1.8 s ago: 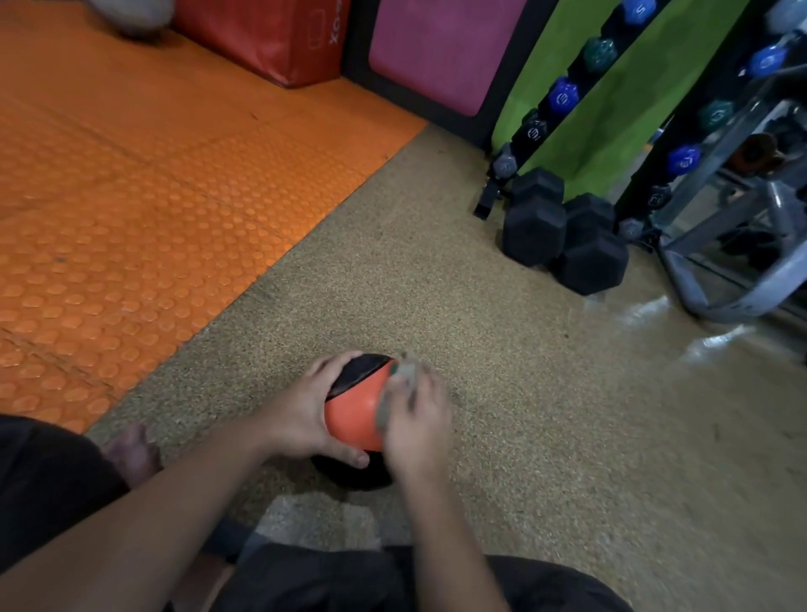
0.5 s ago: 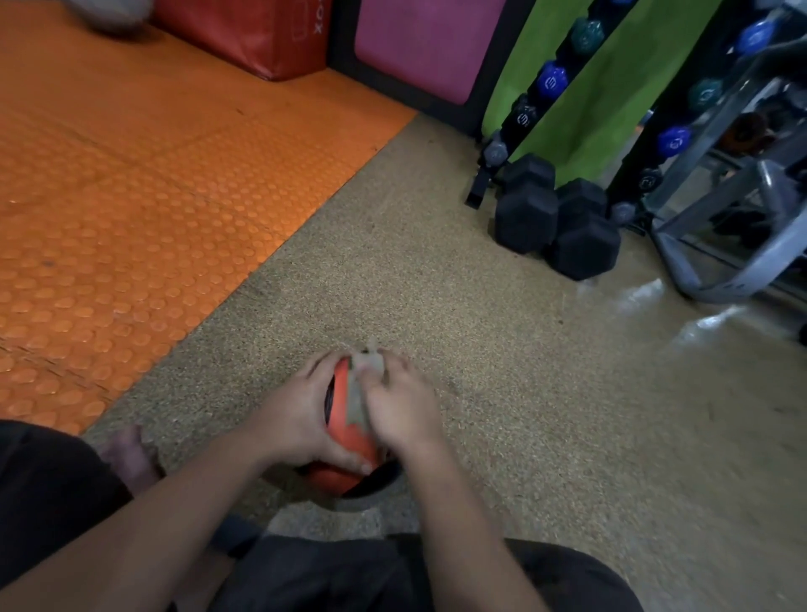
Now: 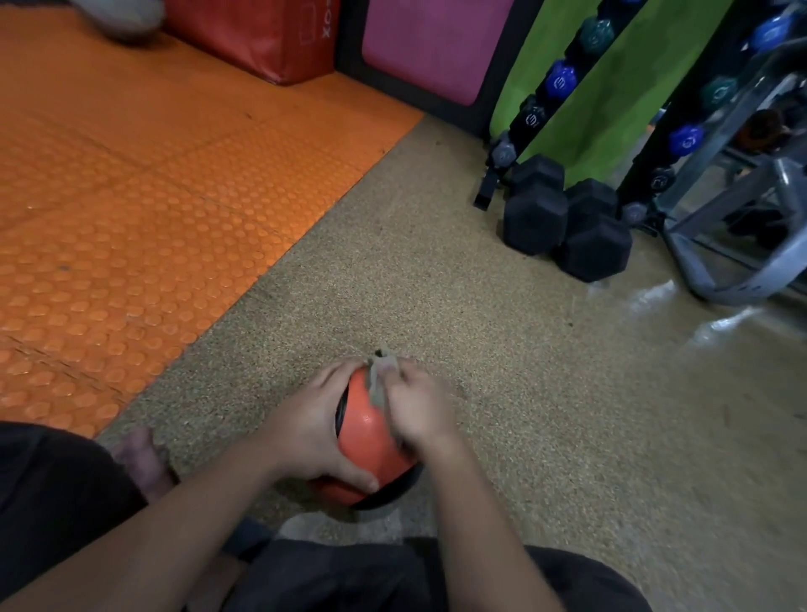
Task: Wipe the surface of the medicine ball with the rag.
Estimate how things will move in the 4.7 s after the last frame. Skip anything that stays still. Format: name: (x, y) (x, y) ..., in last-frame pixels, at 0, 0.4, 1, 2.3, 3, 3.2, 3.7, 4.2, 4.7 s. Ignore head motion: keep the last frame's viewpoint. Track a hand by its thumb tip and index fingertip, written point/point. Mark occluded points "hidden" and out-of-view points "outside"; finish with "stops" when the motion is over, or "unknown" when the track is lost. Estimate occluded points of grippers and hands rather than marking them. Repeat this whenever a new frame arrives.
orange and black medicine ball: (363, 438) (372, 444) (362, 452) (357, 450) (369, 448) (362, 447) (365, 430) (371, 452) (383, 465)
grey rag: (378, 384) (429, 413) (362, 380) (375, 440) (430, 431) (424, 436) (332, 429) (415, 408) (448, 453)
left hand: (382, 493)/(364, 355) (380, 510)/(374, 360) (365, 506)/(368, 365) (366, 505)/(380, 366) (363, 513)/(375, 364) (349, 510)/(365, 361) (356, 477)/(358, 364) (350, 516)/(372, 370) (352, 543)/(381, 391)
right hand: (384, 365)/(385, 365) (408, 370)/(390, 391) (370, 358)/(374, 371) (389, 427)/(398, 386) (427, 389)/(392, 410) (428, 399)/(391, 412) (337, 440)/(339, 392) (414, 386)/(402, 389) (421, 390)/(408, 418)

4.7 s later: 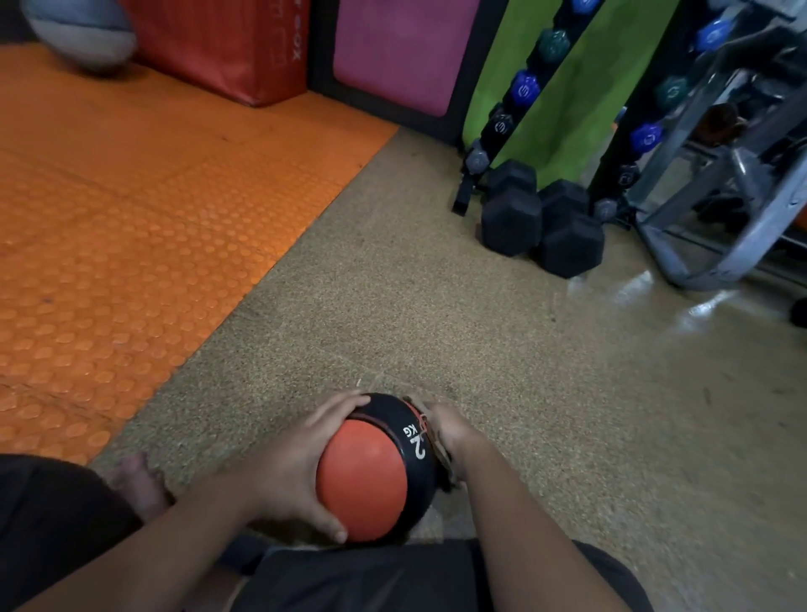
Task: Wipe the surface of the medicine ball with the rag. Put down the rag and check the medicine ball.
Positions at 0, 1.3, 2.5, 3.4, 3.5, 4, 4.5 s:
orange and black medicine ball: (375, 467) (345, 462) (370, 434) (388, 442) (389, 441) (398, 448) (401, 447)
grey rag: (440, 452) (333, 425) (343, 405) (468, 478) (473, 472) (494, 478) (502, 503)
left hand: (349, 545)/(368, 396) (362, 385)/(373, 391) (362, 370)/(358, 378) (368, 389)/(367, 382) (367, 386)/(367, 379) (388, 391)/(381, 377) (397, 390)/(386, 375)
right hand: (409, 393)/(399, 421) (388, 436)/(382, 404) (394, 397)/(388, 362) (460, 449)/(461, 470) (461, 440)/(466, 463) (479, 442)/(480, 456) (463, 484)/(469, 474)

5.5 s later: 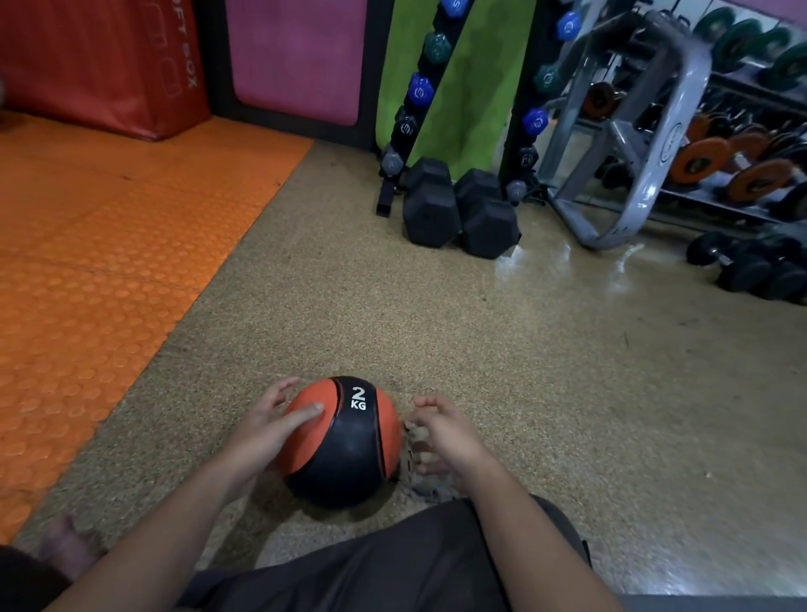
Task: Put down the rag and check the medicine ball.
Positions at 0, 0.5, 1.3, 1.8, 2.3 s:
orange and black medicine ball: (340, 440) (342, 437) (346, 436) (358, 434) (380, 426)
left hand: (323, 400)/(310, 372) (341, 442)/(315, 380) (337, 451)/(312, 378) (347, 454)/(328, 381) (360, 449)/(342, 384)
right hand: (409, 416)/(409, 405) (378, 424)/(391, 400) (374, 428)/(394, 401) (409, 403)/(415, 395) (420, 399)/(424, 393)

